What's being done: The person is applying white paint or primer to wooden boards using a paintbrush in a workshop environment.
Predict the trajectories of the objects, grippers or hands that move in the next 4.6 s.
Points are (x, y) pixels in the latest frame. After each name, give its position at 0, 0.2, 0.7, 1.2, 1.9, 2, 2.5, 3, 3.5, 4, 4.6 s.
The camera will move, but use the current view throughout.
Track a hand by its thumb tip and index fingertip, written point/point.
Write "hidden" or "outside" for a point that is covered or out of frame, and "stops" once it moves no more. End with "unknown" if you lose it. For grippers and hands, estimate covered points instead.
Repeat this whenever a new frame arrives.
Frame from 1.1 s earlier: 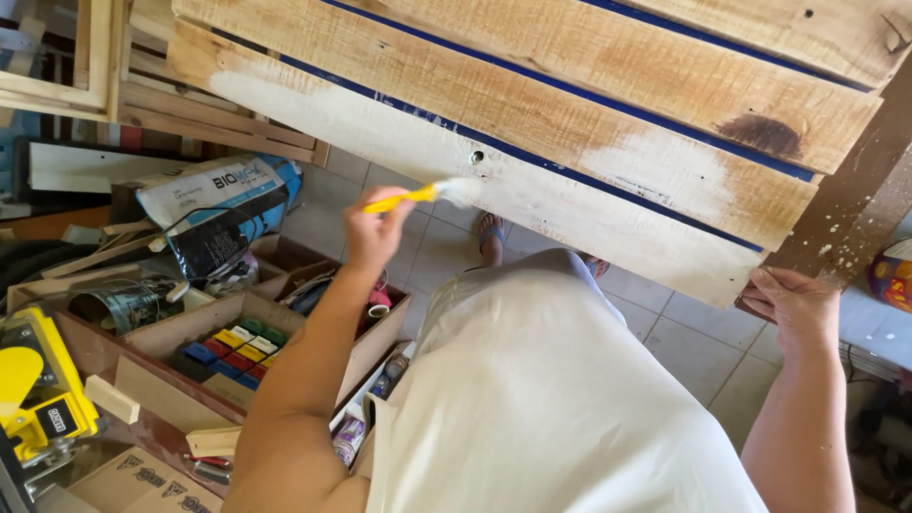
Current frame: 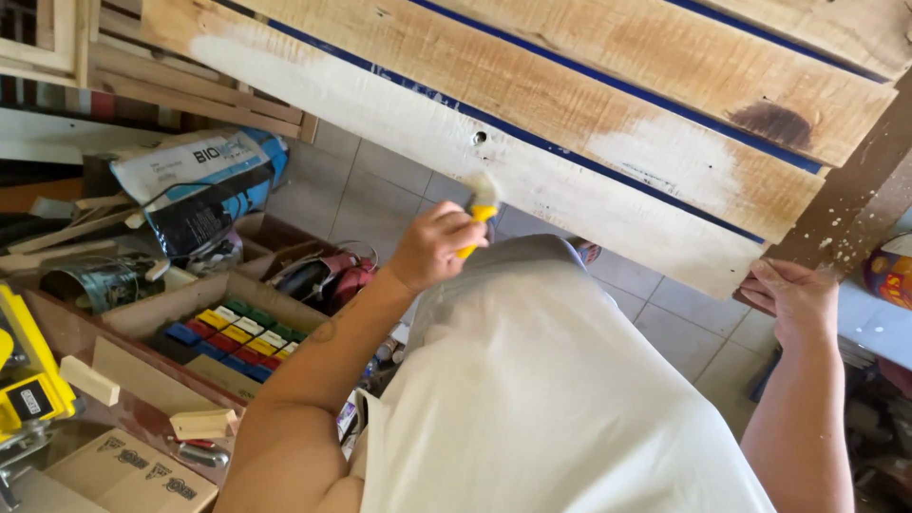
yellow-handled paintbrush: (482, 214) (487, 220) (517, 233) (502, 211) (438, 182) (508, 210) (400, 168) (555, 245) (660, 302) (472, 181) (507, 168)
left hand: (483, 239)/(482, 241) (482, 246)/(480, 241) (513, 259)/(511, 250) (494, 233)/(506, 241) (440, 200)/(432, 198) (512, 237)/(506, 225) (403, 189)/(394, 183) (538, 264)/(553, 267) (650, 326)/(647, 331) (476, 196)/(466, 195) (493, 187)/(509, 179)

